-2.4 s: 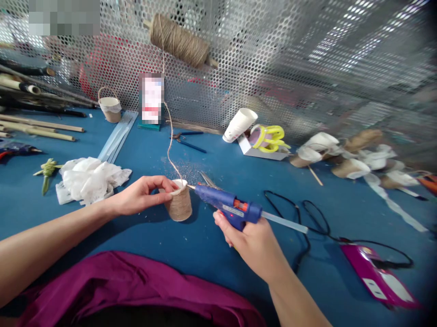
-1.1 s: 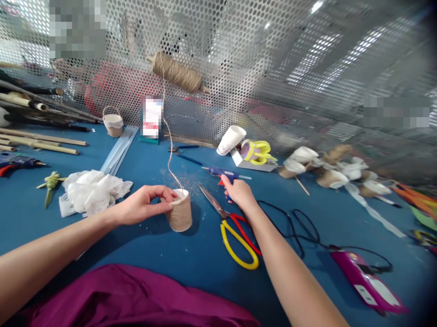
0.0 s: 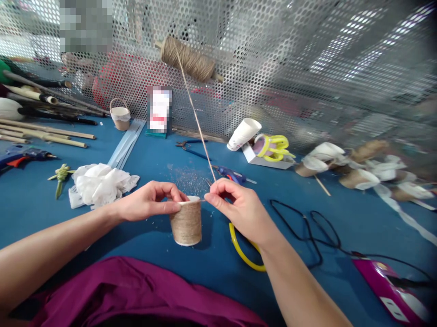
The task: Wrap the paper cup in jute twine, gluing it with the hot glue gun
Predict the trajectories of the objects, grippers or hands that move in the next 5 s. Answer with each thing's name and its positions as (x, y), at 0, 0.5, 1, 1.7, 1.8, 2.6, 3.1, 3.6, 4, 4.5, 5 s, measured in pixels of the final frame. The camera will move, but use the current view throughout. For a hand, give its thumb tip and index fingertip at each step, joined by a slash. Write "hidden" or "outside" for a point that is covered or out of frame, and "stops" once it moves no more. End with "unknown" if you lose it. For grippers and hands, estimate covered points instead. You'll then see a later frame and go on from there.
twine-wrapped paper cup: (186, 222) (191, 228) (188, 223) (183, 223) (184, 224) (184, 224) (183, 218) (184, 211) (184, 210) (185, 206) (186, 206)
blue hot glue gun: (231, 176) (231, 176) (231, 176) (231, 176) (231, 176) (231, 176) (231, 176) (235, 177) (244, 207) (227, 224) (228, 223)
strand of jute twine: (202, 138) (202, 141) (201, 138) (194, 148) (195, 148) (189, 148) (179, 146) stops
left hand: (184, 205)/(179, 208) (183, 209)/(179, 212) (180, 204)/(176, 203) (185, 216)/(180, 214) (184, 215)/(180, 213) (188, 213)/(184, 213) (183, 207)/(180, 210) (181, 201)/(177, 204) stops
right hand: (205, 192)/(213, 200) (203, 195)/(211, 204) (207, 197)/(214, 203) (196, 202)/(201, 207) (198, 201)/(202, 206) (193, 208)/(196, 214) (234, 175)/(235, 177) (233, 181)/(235, 178) (228, 213)/(225, 212) (216, 232)/(215, 228) (218, 231)/(217, 227)

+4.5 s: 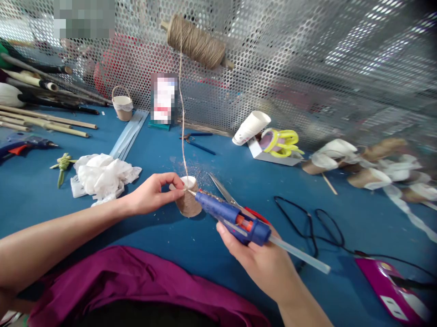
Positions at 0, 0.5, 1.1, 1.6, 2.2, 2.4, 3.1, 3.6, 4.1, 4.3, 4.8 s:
blue hot glue gun: (234, 219) (235, 218) (232, 220) (237, 217) (241, 213) (240, 211) (240, 205) (240, 210) (233, 216) (237, 214) (239, 204)
right hand: (220, 226)/(219, 222) (221, 225)/(221, 221) (221, 226)/(222, 227) (224, 223)/(225, 226) (226, 220)/(223, 222) (226, 219)/(225, 227) (227, 213)/(226, 224) (226, 218)/(227, 233) (219, 224)/(216, 230) (223, 223)/(221, 231) (225, 211)/(227, 225)

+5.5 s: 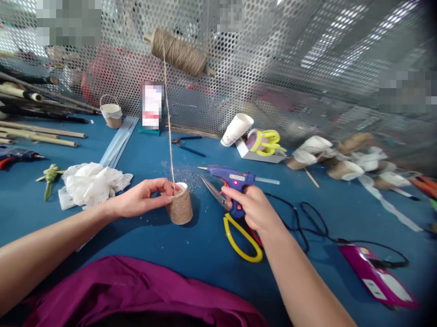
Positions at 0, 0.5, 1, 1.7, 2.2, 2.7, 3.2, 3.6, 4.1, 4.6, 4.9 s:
twine-wrapped paper cup: (180, 204) (178, 207) (176, 214) (181, 220) (185, 227) (185, 231) (184, 221) (181, 224) stops
blue hot glue gun: (232, 181) (226, 170) (229, 174) stops
strand of jute twine: (170, 136) (170, 136) (189, 132) (197, 139) (193, 140) (194, 140) (192, 142) (184, 145) (183, 145) (181, 125) (186, 135)
left hand: (174, 197)/(168, 200) (176, 199)/(168, 202) (176, 200)/(169, 202) (177, 205)/(170, 208) (175, 209)/(169, 212) (171, 208)/(166, 208) (173, 209)/(175, 202) (185, 210)/(181, 208) (183, 209)/(179, 211) (184, 214)/(177, 214) (181, 213)/(175, 212)
right hand: (220, 186)/(222, 191) (221, 166)/(223, 168) (182, 160)/(185, 168) (200, 186)/(203, 193) (194, 190)/(194, 195) (199, 195)/(198, 200) (194, 196)/(197, 200) (188, 201)/(189, 205) (189, 199)/(188, 201) (180, 105)/(176, 108) (191, 181)/(182, 185)

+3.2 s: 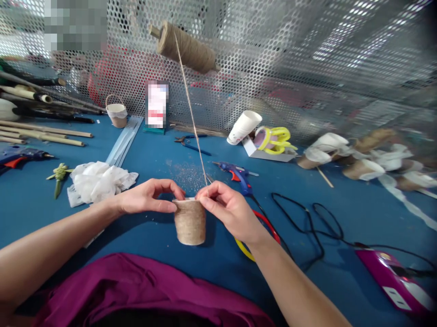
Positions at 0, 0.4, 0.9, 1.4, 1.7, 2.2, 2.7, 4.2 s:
twine-wrapped paper cup: (190, 222) (187, 225) (186, 223) (187, 224) (184, 225) (186, 228) (184, 210) (183, 208)
blue hot glue gun: (236, 174) (236, 174) (236, 174) (236, 174) (236, 174) (237, 171) (238, 170) (233, 222)
strand of jute twine: (197, 141) (189, 144) (188, 145) (186, 124) (191, 134) (168, 149) (170, 137) (170, 137)
left hand: (178, 210)/(181, 202) (191, 210)/(186, 208) (188, 209)/(184, 211) (190, 215)/(182, 214) (186, 214)/(180, 212) (188, 216)/(180, 217) (184, 203)/(177, 206) (182, 198)/(176, 201)
right hand: (200, 196)/(203, 201) (194, 201)/(195, 206) (195, 199)/(194, 201) (185, 103)/(181, 106) (196, 180)/(187, 185) (216, 165)/(213, 151) (240, 175)/(243, 171) (218, 232)/(215, 232)

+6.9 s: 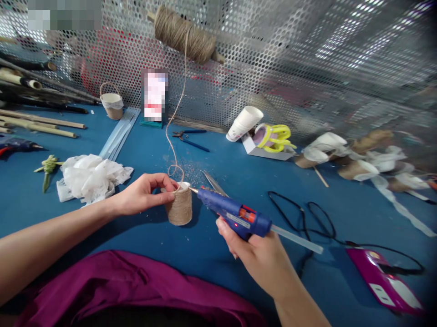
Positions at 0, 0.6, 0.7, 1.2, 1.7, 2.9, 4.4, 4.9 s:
twine-wrapped paper cup: (179, 205) (180, 205) (179, 205) (179, 205) (179, 204) (176, 206) (175, 223) (175, 227)
blue hot glue gun: (234, 214) (234, 218) (231, 219) (234, 218) (232, 210) (229, 167) (231, 172) (231, 172)
strand of jute twine: (167, 129) (167, 129) (167, 129) (167, 129) (167, 129) (167, 129) (184, 135) (182, 137)
left hand: (178, 195)/(170, 197) (178, 195)/(171, 197) (177, 195)/(171, 197) (176, 196)/(171, 196) (177, 195)/(170, 196) (175, 196)/(168, 197) (176, 207)/(169, 205) (174, 206)/(170, 202)
right hand: (220, 221)/(217, 229) (218, 226)/(216, 234) (214, 228)/(211, 231) (216, 226)/(215, 233) (219, 218)/(223, 234) (231, 166)/(231, 169) (197, 199)/(193, 196) (195, 201)/(194, 206)

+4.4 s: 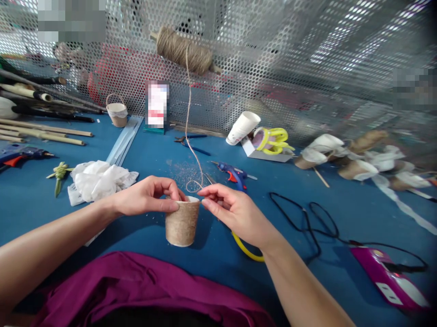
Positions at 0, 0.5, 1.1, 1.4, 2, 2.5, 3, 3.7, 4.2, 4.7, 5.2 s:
twine-wrapped paper cup: (182, 223) (182, 226) (180, 220) (179, 222) (177, 220) (176, 222) (180, 224) (177, 225) (179, 216) (183, 215) (183, 210)
strand of jute twine: (187, 141) (184, 143) (183, 142) (183, 143) (183, 143) (182, 143) (185, 145) (184, 145) (185, 144) (177, 143) (177, 143)
left hand: (182, 208)/(175, 206) (181, 207)/(176, 203) (179, 206)/(178, 204) (179, 207)/(175, 205) (179, 210)/(176, 205) (185, 219)/(180, 216) (183, 216)/(180, 214) (183, 214)/(181, 217) (182, 203)/(179, 207) (185, 203)/(180, 206) (181, 201)/(179, 203)
right hand: (201, 200)/(197, 198) (199, 202)/(199, 207) (197, 202)/(198, 208) (198, 204)/(197, 209) (196, 205)/(195, 211) (190, 208)/(184, 209) (195, 205)/(191, 207) (189, 209)/(188, 218) (200, 198)/(193, 197) (230, 162)/(226, 159) (236, 179)/(238, 175)

